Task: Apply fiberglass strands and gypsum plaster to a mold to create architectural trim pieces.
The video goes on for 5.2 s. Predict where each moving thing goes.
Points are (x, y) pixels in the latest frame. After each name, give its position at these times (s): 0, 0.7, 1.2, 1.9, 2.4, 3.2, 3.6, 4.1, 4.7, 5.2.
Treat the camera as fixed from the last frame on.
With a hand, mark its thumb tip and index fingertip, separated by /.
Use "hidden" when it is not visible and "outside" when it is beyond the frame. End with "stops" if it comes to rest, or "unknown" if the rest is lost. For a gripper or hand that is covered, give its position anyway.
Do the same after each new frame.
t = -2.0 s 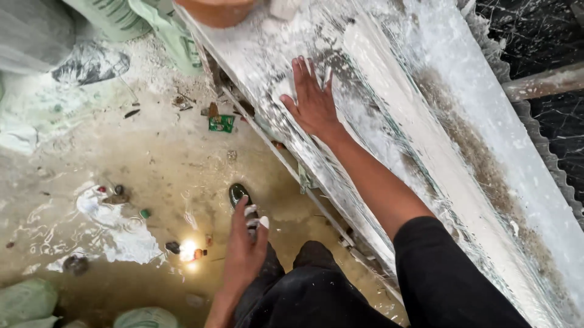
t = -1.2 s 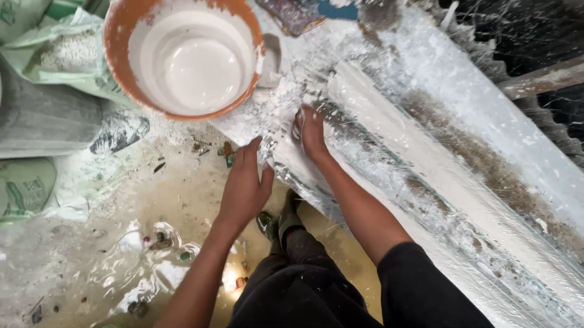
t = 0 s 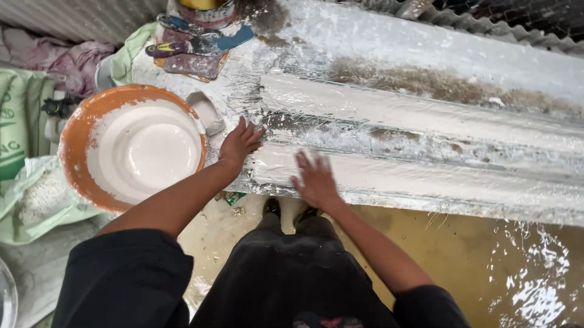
left hand: (233, 154)/(262, 143) (364, 159)/(377, 158) (441, 168)/(451, 165) (562, 183)/(574, 181) outside outside outside outside outside outside
right hand: (290, 176)/(297, 152) (411, 190)/(427, 176) (489, 201)/(502, 189) outside outside outside outside outside outside outside

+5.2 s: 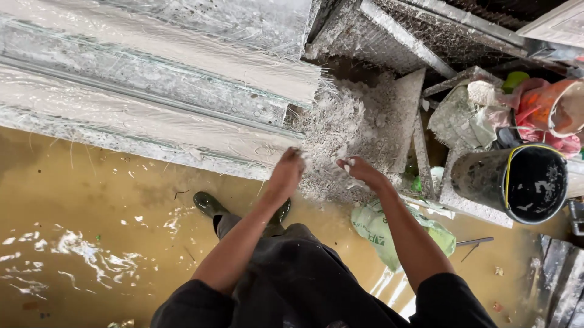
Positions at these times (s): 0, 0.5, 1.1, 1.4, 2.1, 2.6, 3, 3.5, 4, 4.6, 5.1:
left hand: (297, 169)/(299, 169) (267, 148)/(262, 150) (291, 176)/(279, 160) (288, 193)/(291, 180) (272, 179)/(268, 177) (197, 148)/(196, 152) (219, 164)/(217, 161) (190, 150)/(180, 146) (96, 135)/(88, 130) outside outside
right hand: (337, 162)/(345, 162) (292, 158)/(294, 161) (295, 156)/(309, 137) (295, 156)/(308, 139) (279, 164)/(267, 138) (203, 145)/(185, 115) (242, 157)/(229, 127) (187, 140)/(169, 114) (92, 119)/(63, 91) outside outside

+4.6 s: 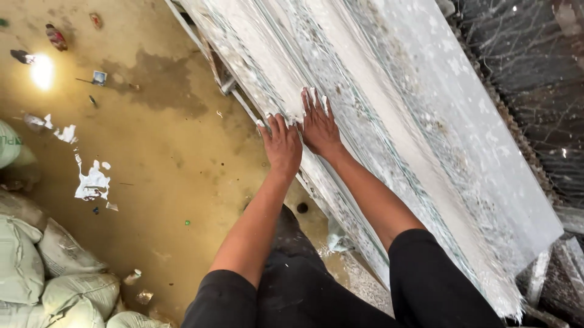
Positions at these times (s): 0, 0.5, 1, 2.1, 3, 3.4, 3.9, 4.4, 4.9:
left hand: (293, 133)/(289, 128) (233, 42)/(228, 40) outside outside outside outside outside outside outside
right hand: (297, 122)/(305, 92) (235, 30)/outside outside outside outside outside outside outside outside

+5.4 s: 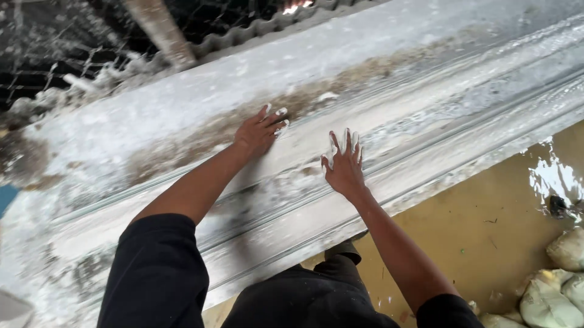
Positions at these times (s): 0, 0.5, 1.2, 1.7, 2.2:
left hand: (270, 141)/(277, 134) (376, 92)/(381, 88) (486, 43)/(491, 36) (553, 18)/(552, 15) outside
right hand: (323, 157)/(333, 132) (452, 134)/(462, 111) (548, 65)/(553, 45) outside outside

